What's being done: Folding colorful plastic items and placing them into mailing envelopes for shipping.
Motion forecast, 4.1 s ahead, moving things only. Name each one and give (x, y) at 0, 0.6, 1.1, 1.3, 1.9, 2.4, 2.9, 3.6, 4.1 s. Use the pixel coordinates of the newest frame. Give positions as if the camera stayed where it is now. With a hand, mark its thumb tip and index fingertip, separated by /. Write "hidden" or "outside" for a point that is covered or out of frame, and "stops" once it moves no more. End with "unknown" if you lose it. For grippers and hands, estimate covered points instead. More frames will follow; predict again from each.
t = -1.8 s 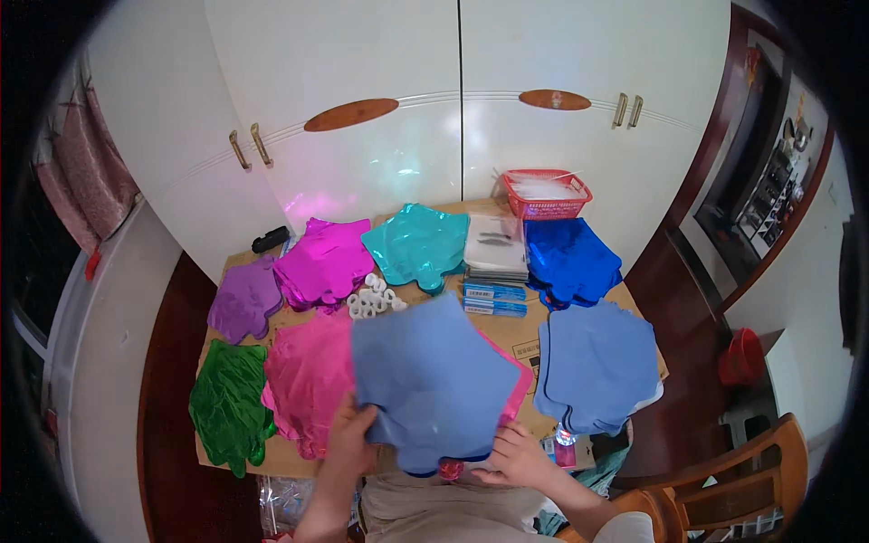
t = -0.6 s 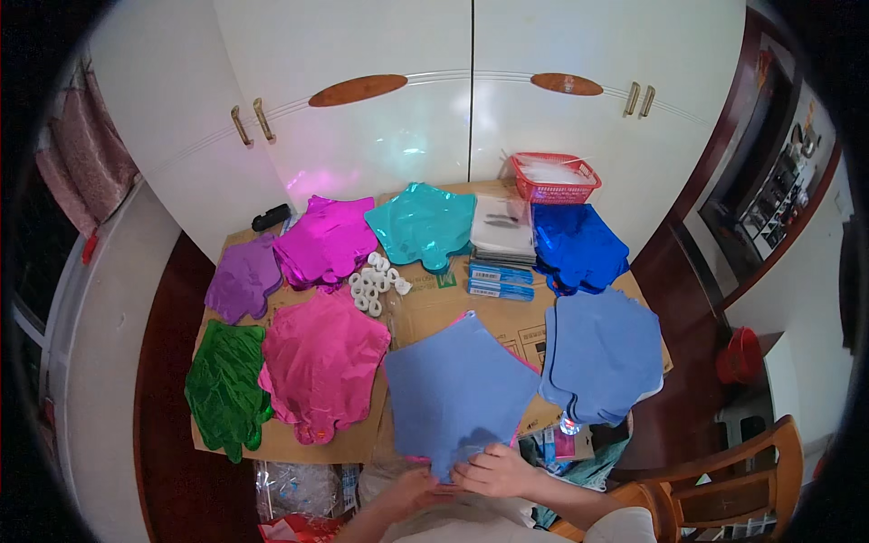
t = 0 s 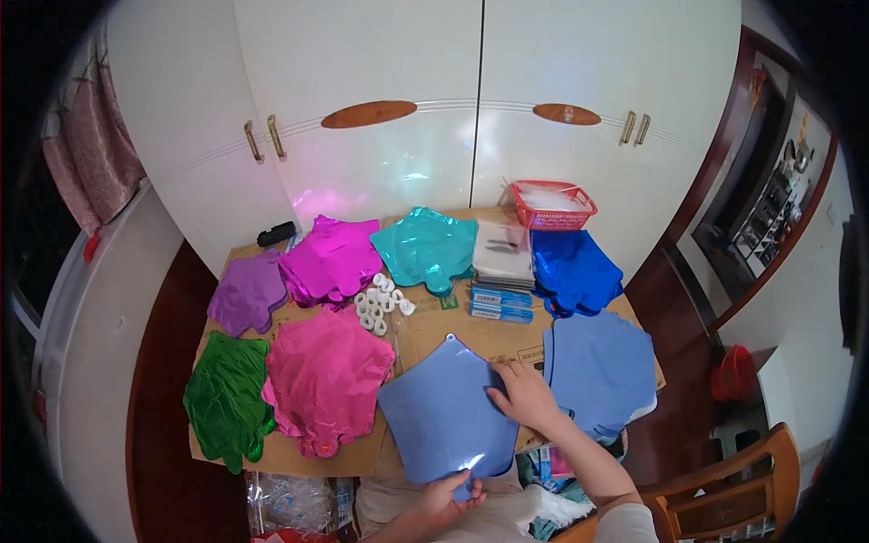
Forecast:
stack of blue and pink star foil balloons: (449, 411) (462, 419) (457, 412) (459, 405) (459, 390) (466, 392) (474, 397) stops
left hand: (465, 473)/(473, 475) (465, 470)/(479, 480) (466, 463)/(477, 471) (470, 455)/(480, 462) (441, 436)/(447, 435) (426, 403)/(410, 396) (454, 406)/(445, 410) (449, 426)/(444, 374) (444, 418)/(443, 374)
right hand: (492, 391)/(497, 364) (452, 334)/(458, 335) (450, 333)/(459, 322) (450, 373)/(451, 353) (453, 405)/(445, 386) (451, 408)/(438, 387) (446, 375)/(459, 377) (460, 372)/(468, 372) (456, 444)/(455, 432)

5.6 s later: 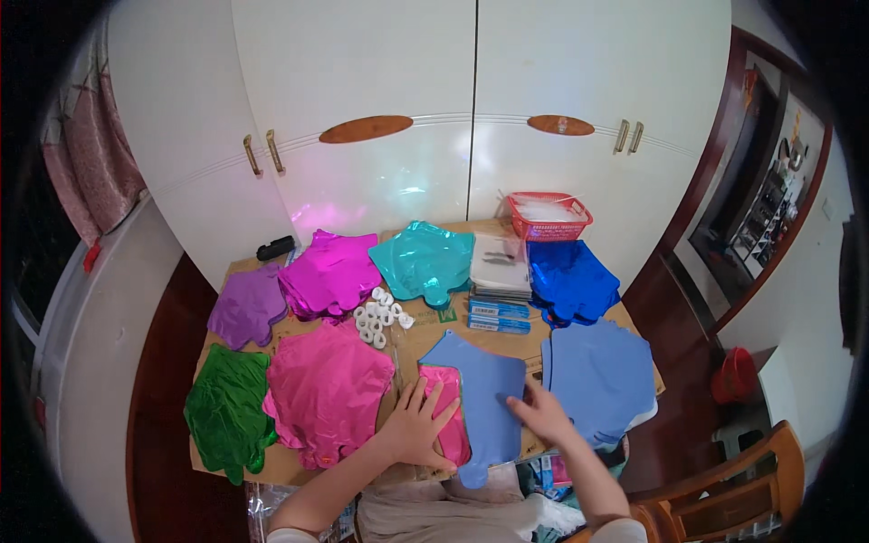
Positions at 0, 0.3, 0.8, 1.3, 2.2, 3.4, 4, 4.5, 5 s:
stack of blue and pink star foil balloons: (474, 405) (458, 401) (459, 399) (457, 398) (475, 402) stops
left hand: (454, 466)/(455, 400) (459, 467)/(453, 403) (440, 382)/(434, 380) (432, 393)/(426, 389) (441, 402)/(438, 376) (448, 427)/(429, 377) (448, 443)/(433, 378) (437, 400)/(432, 363) (453, 421)/(450, 380)
right hand: (508, 405)/(514, 381) (467, 435)/(476, 401) (465, 443)/(466, 411) (464, 446)/(460, 417) (475, 444)/(477, 414) (452, 379)/(462, 376) (455, 386)/(462, 375) (462, 456)/(461, 423) (465, 464)/(466, 430)

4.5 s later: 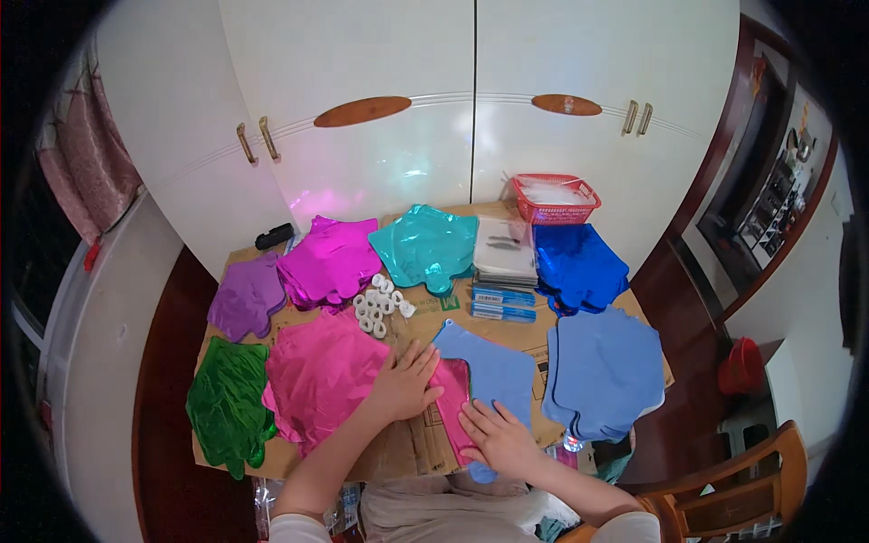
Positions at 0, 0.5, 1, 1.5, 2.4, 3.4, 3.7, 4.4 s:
stack of blue and pink star foil balloons: (479, 394) (479, 393) (476, 397) (479, 396) (460, 387) stops
left hand: (439, 390)/(434, 352) (456, 413)/(453, 370) (465, 461)/(471, 402) (469, 461)/(469, 398) (449, 372)/(435, 373) (461, 354)/(457, 337) (445, 369)/(439, 355) (438, 371)/(435, 360)
right hand: (465, 449)/(464, 415) (467, 457)/(469, 422) (488, 362)/(501, 333) (509, 379)/(516, 356) (466, 424)/(469, 394) (465, 430)/(466, 398) stops

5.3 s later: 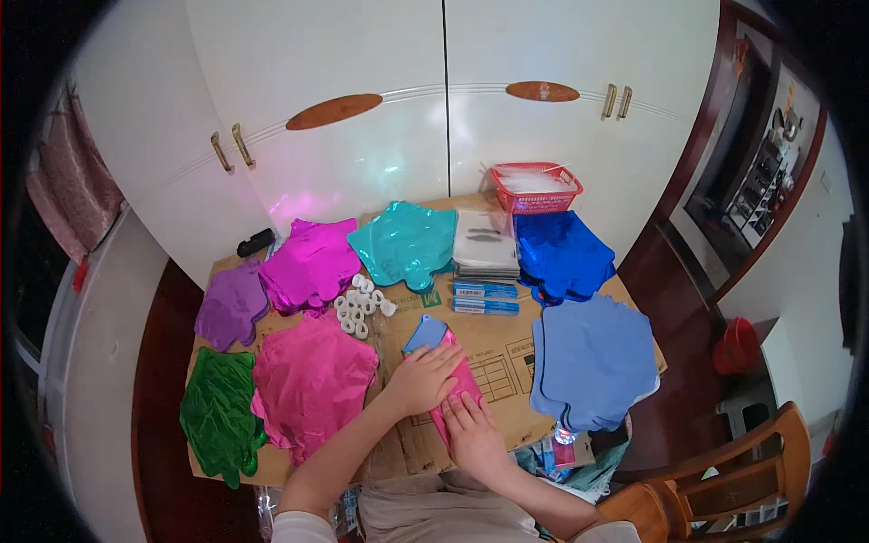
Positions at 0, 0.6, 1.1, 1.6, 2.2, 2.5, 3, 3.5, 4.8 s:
stack of blue and pink star foil balloons: (449, 383) (455, 392) (454, 391) (448, 389) (449, 387) (449, 388) (457, 404) (469, 420) (473, 425)
left hand: (455, 382)/(460, 352) (455, 377)/(452, 336) (450, 367)/(446, 327) (431, 384)/(396, 346) (439, 394)/(421, 387) (439, 396)/(424, 386) (435, 403)/(432, 393) (433, 418)/(442, 401) (454, 468)/(461, 435)
right hand: (453, 433)/(448, 403) (485, 403)/(475, 383) (498, 436)/(473, 418) (468, 435)/(461, 419) (464, 432)/(461, 398) (465, 430)/(463, 396) (465, 429)/(466, 396) (482, 423)/(476, 397) (497, 429)/(471, 404)

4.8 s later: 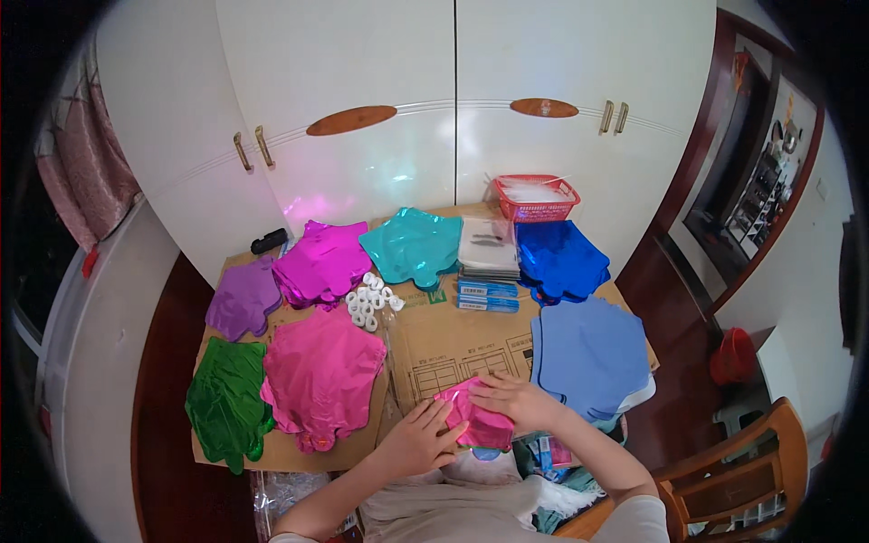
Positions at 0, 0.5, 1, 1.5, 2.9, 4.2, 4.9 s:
stack of blue and pink star foil balloons: (475, 414) (481, 437) (458, 402) (458, 400) (460, 409) stops
left hand: (456, 456)/(463, 424) (457, 459)/(465, 440) (432, 394)/(432, 395) (434, 392)/(431, 392) (428, 411)/(429, 406) (462, 327)/(472, 305) (472, 317)/(477, 302)
right hand: (498, 419)/(474, 394) (506, 442)/(490, 430) (479, 383)/(473, 389) (473, 372)/(472, 376) (472, 399)/(465, 385) (454, 444)/(456, 397) (454, 443)/(456, 397)

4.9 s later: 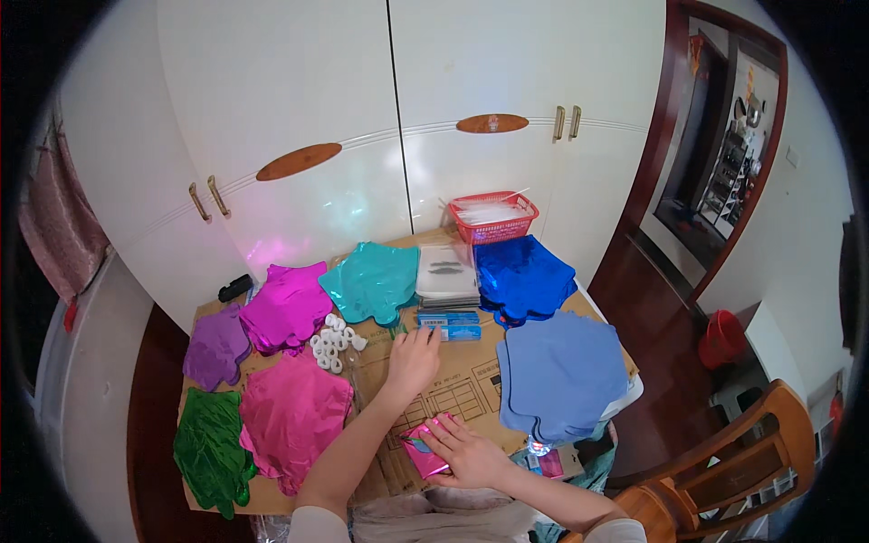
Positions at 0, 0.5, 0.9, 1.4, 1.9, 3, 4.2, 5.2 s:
stack of blue and pink star foil balloons: (433, 448) (438, 464) (438, 411) (431, 432) (432, 426) (433, 432) (424, 444) (423, 443)
cardboard backing card with blue flap: (449, 333) (443, 348) (435, 417) (435, 411) (438, 418) (432, 424) (421, 435) (420, 435)
left hand: (434, 348)/(438, 333) (430, 360)/(437, 351) (406, 462)/(407, 454) (401, 467)/(401, 457) (427, 474)/(423, 455) (429, 475)/(432, 460) stops
right hand: (430, 476)/(426, 431) (446, 483)/(433, 450) (441, 412)/(439, 401) (429, 430)/(428, 421) (427, 429)/(432, 415) (419, 403)/(404, 393) (420, 431)/(416, 425) (454, 290)/(459, 288)

